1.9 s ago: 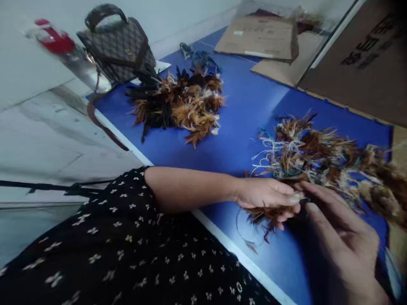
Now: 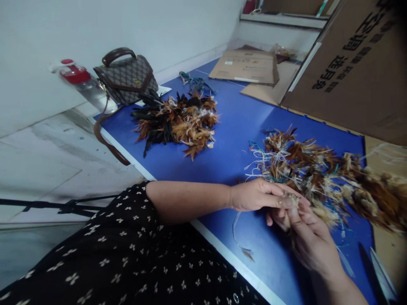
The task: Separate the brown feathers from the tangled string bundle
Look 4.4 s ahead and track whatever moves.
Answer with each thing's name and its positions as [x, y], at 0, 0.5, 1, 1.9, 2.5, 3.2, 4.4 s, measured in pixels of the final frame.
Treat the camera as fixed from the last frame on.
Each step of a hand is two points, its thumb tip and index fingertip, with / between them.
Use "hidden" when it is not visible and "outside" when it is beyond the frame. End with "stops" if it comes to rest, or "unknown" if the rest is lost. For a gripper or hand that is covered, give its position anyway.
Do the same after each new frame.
small bunch of brown feathers: [289, 216] [287, 208] [267, 201] [259, 207] [266, 219] [260, 226] [259, 215]
left hand: [303, 209]/[281, 221] [297, 189]/[286, 200] [291, 182]/[284, 192] [287, 197]/[277, 205] [282, 221]/[274, 221] [299, 232]/[287, 231] [291, 209]/[283, 214]
right hand: [289, 208]/[278, 217] [286, 207]/[279, 220] [295, 203]/[297, 190] [293, 207]/[289, 185] [286, 213]/[289, 207] [289, 217]/[289, 218] outside

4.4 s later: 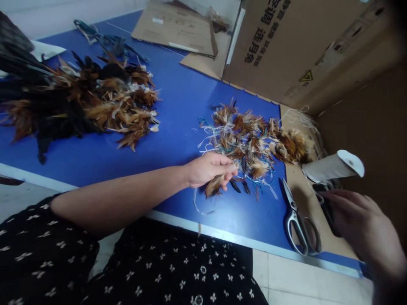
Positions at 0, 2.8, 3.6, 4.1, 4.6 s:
small bunch of brown feathers: [216, 182] [219, 176] [216, 180] [220, 182] [218, 170]
white binding string: [321, 195] [237, 173] [234, 169] [235, 167] [236, 165]
left hand: [238, 169]/[233, 174] [249, 166]/[238, 171] [248, 175]/[235, 178] [249, 177]/[239, 176] [243, 160]/[235, 164]
right hand: [329, 202]/[319, 196] [241, 174]/[238, 163] [237, 172]/[235, 161] unknown

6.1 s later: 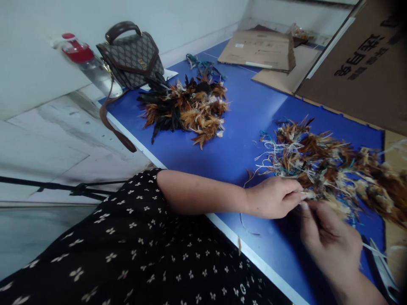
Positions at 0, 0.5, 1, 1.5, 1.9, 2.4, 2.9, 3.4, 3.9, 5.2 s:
small bunch of brown feathers: [283, 198] [279, 192] [279, 190] [280, 196] [282, 199] [277, 207] [286, 217] [296, 210] [296, 218] [295, 218]
white binding string: [305, 197] [297, 199] [298, 201] [303, 208] [307, 210] [300, 212] [303, 221] [315, 201] [318, 205] [313, 201]
left hand: [306, 202]/[294, 202] [297, 198]/[292, 203] [292, 194]/[287, 202] [296, 206]/[288, 213] [299, 208]/[293, 216] [292, 216]/[286, 222] [294, 221]/[288, 225] [323, 217]/[307, 214] [307, 203]/[316, 209] [349, 223]/[315, 211]
right hand: [300, 206]/[298, 211] [297, 216]/[295, 218] [299, 219]/[297, 221] [304, 221]/[303, 222] [307, 228]/[305, 226] [303, 219]/[301, 220] [306, 214]/[305, 219] [319, 206]/[320, 199] [322, 207]/[314, 202] [323, 208]/[315, 200]

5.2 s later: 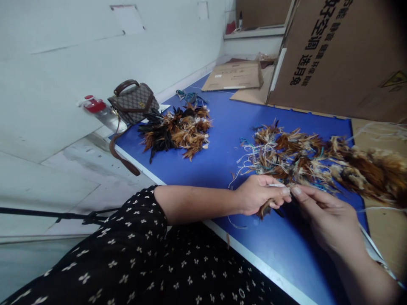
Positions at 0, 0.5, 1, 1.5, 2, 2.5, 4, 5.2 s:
small bunch of brown feathers: [268, 203] [281, 197] [284, 196] [287, 193] [292, 207] [312, 221] [296, 222] [357, 268]
white binding string: [284, 186] [299, 195] [303, 190] [304, 183] [301, 189] [301, 196] [298, 195] [357, 233]
left hand: [303, 195]/[286, 195] [300, 199]/[297, 199] [302, 192]/[298, 194] [320, 187]/[304, 180] [312, 196]/[306, 191] [308, 196]/[304, 199] [306, 204]/[296, 192] [381, 254]/[350, 234]
right hand: [292, 191]/[291, 187] [310, 198]/[306, 199] [309, 199]/[305, 202] [308, 191]/[304, 190] [308, 193]/[305, 192] [304, 197]/[301, 203] [303, 195]/[300, 197] [368, 248]/[361, 245]

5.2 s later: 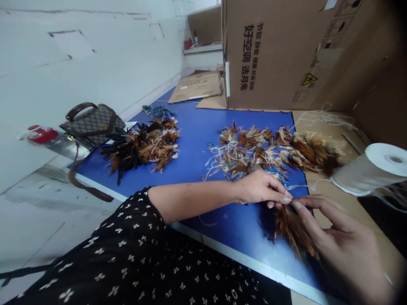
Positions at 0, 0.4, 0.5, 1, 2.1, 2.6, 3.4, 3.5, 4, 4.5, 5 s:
small bunch of brown feathers: [293, 227] [283, 231] [282, 234] [257, 198] [254, 196] [263, 209] [268, 211] [269, 210] [266, 210] [257, 199] [258, 200]
white binding string: [291, 200] [286, 200] [286, 199] [273, 186] [275, 176] [273, 183] [270, 188] [268, 187] [268, 189] [272, 183] [272, 183]
left hand: [303, 211]/[289, 203] [291, 217]/[282, 204] [290, 220]/[281, 205] [277, 189]/[269, 189] [267, 182]/[261, 180] [270, 193]/[263, 184] [270, 200]/[265, 189] [270, 199]/[262, 189] [268, 198]/[263, 193] [271, 198]/[264, 198] [271, 199]/[266, 202]
right hand: [295, 209]/[295, 208] [292, 210]/[288, 204] [285, 206]/[283, 199] [270, 185]/[277, 184] [273, 190]/[273, 190] [271, 192]/[274, 192] [270, 196]/[269, 189] [270, 196]/[269, 193] [272, 196]/[269, 188] [271, 189]/[274, 188] [270, 190]/[273, 189]

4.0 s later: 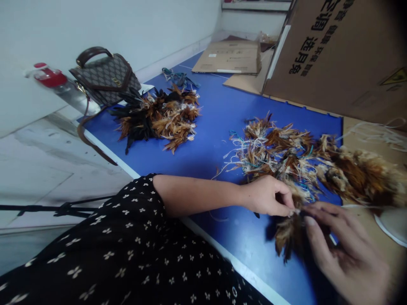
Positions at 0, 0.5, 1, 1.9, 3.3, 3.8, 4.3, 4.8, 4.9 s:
small bunch of brown feathers: [288, 234] [283, 221] [281, 219] [288, 231] [282, 220] [284, 218] [286, 212] [201, 136] [196, 134]
white binding string: [300, 212] [309, 208] [306, 207] [312, 213] [315, 203] [316, 202] [316, 203] hidden hidden
left hand: [296, 221]/[289, 212] [303, 225]/[294, 223] [300, 225]/[291, 225] [293, 211]/[296, 223] [303, 204]/[296, 202] [306, 205]/[298, 204] [309, 204]/[301, 203] [212, 130]/[217, 130] [208, 129]/[212, 128]
right hand: [305, 223]/[303, 213] [307, 215]/[307, 212] [305, 216]/[303, 212] [314, 213]/[316, 214] unknown

